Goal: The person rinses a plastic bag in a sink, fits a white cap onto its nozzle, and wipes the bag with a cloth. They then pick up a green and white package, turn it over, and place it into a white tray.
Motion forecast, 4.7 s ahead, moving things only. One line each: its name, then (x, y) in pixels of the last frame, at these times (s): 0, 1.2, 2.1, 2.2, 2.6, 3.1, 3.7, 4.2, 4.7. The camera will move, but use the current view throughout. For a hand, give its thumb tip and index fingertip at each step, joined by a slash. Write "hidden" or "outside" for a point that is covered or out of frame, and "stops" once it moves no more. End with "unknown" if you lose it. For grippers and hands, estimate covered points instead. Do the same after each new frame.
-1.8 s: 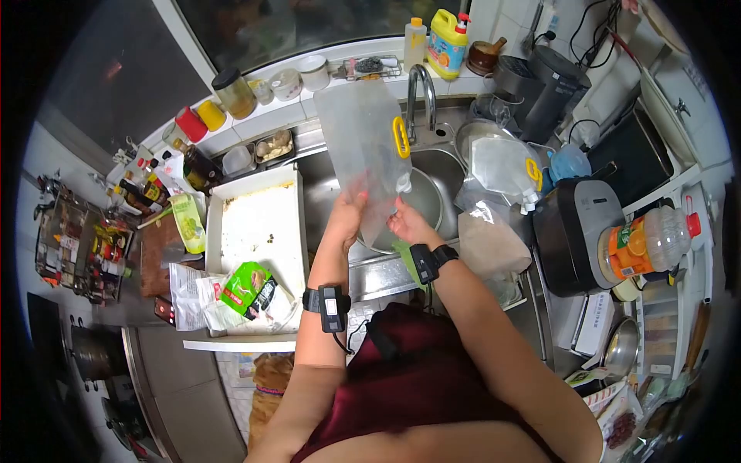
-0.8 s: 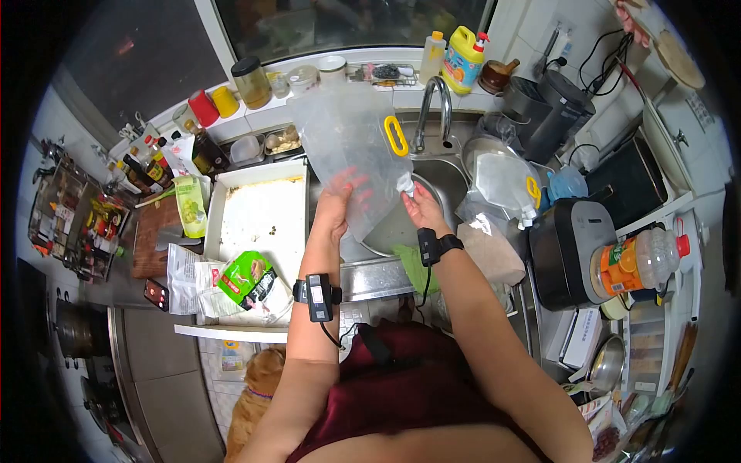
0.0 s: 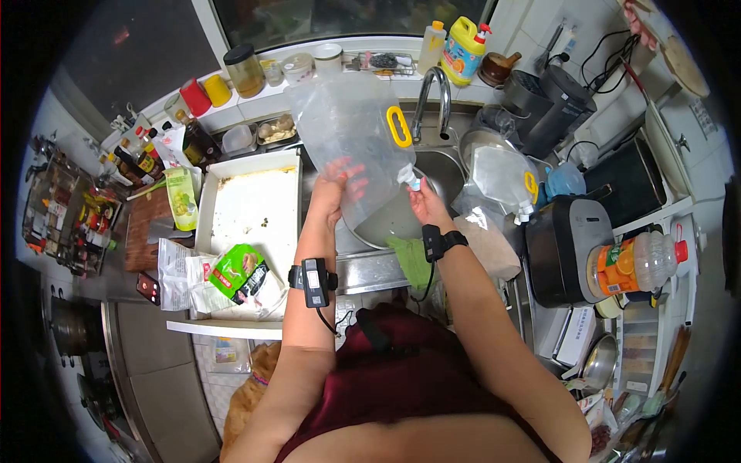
clear plastic spout bag with yellow handle: (353, 144) (374, 133) (371, 113) (371, 114) (364, 118) (367, 128) (353, 127) (356, 118) (348, 122)
small white cap: (415, 184) (411, 189) (410, 196) (411, 192) (396, 182) (405, 189) (389, 187) (400, 180) (397, 180)
left hand: (346, 172)/(349, 159) (323, 157)/(350, 138) (384, 170)/(383, 164) (383, 170)/(383, 164) (387, 177)/(388, 169) (358, 180)/(360, 167) (369, 181)/(371, 170) (383, 180)/(379, 171) (389, 173)/(386, 166)
right hand: (423, 178)/(413, 179) (418, 185)/(415, 181) (402, 198)/(410, 188) (402, 191)/(405, 184) (409, 172)/(408, 161) (412, 178)/(415, 174) (397, 174)/(400, 171) (402, 180)/(402, 166) (397, 185)/(396, 172)

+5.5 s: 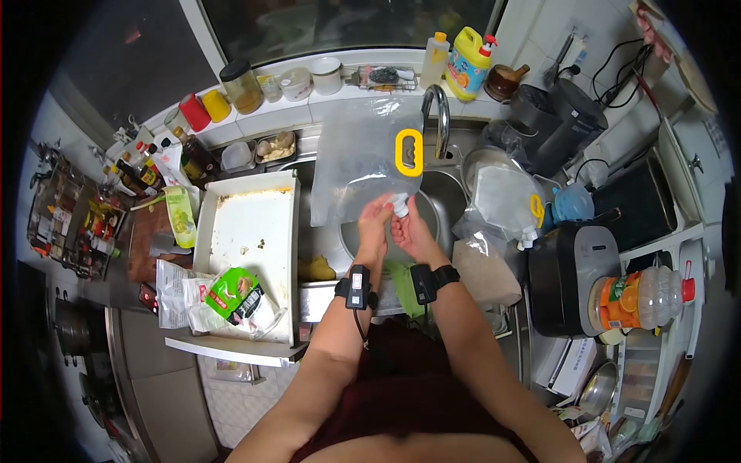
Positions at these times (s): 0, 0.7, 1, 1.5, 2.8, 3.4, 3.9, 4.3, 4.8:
clear plastic spout bag with yellow handle: (367, 156) (368, 159) (360, 168) (365, 172) (502, 196) (497, 201) stops
small white cap: (401, 211) (400, 211) (394, 213) (392, 213) (527, 244) (523, 249) stops
left hand: (389, 204)/(386, 195) (391, 204)/(389, 196) (385, 207)/(383, 197) (383, 210)/(381, 200) (492, 240)/(488, 231) (396, 262)/(394, 261) (382, 276)/(378, 278) stops
right hand: (414, 200)/(391, 215) (409, 203)/(392, 214) (420, 202)/(396, 208) (403, 209)/(393, 215) (535, 242)/(516, 236) (472, 237)/(472, 236) (393, 266)/(397, 269) stops

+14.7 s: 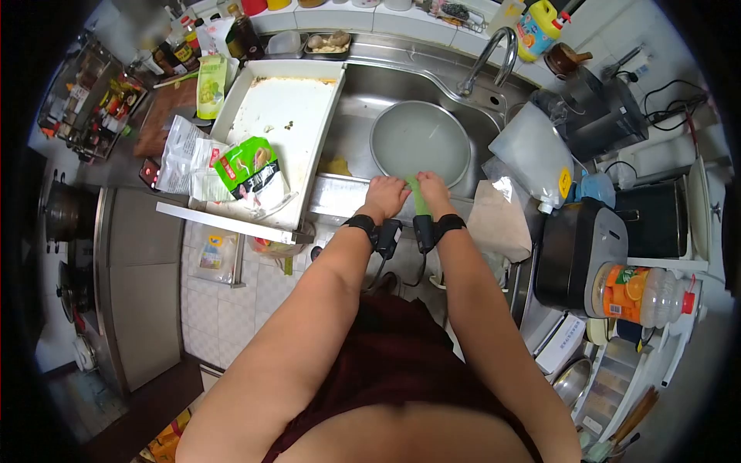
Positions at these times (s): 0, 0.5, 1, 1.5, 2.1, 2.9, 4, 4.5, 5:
left hand: (408, 192)/(404, 185) (409, 193)/(405, 184) (404, 177)/(404, 175) (405, 188)/(402, 181) (439, 243)/(444, 217) (450, 238)/(455, 219) (457, 235)/(458, 228) (438, 226)/(433, 204) (428, 205)/(427, 198)
right hand: (422, 173)/(421, 178) (424, 169)/(419, 169) (421, 173)/(416, 173) (428, 174)/(422, 174) (445, 167)/(442, 167) (455, 159)/(448, 158) (412, 190)/(413, 188) (419, 163)/(419, 165) (424, 172)/(426, 168)

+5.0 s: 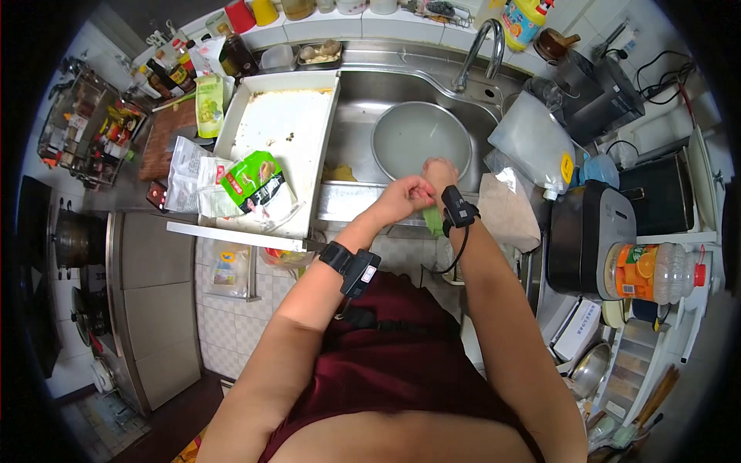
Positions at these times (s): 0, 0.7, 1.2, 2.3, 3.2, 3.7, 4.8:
left hand: (433, 202)/(431, 195) (458, 227)/(456, 206) (455, 225)/(456, 204) (408, 194)/(404, 179) (383, 186)/(379, 183) (368, 154)/(354, 140) (234, 146)/(232, 140)
right hand: (426, 170)/(428, 167) (431, 165)/(433, 162) (424, 144)/(421, 144) (442, 149)/(439, 151) (415, 173)/(416, 173) (371, 151)/(365, 149) (264, 157)/(265, 160)

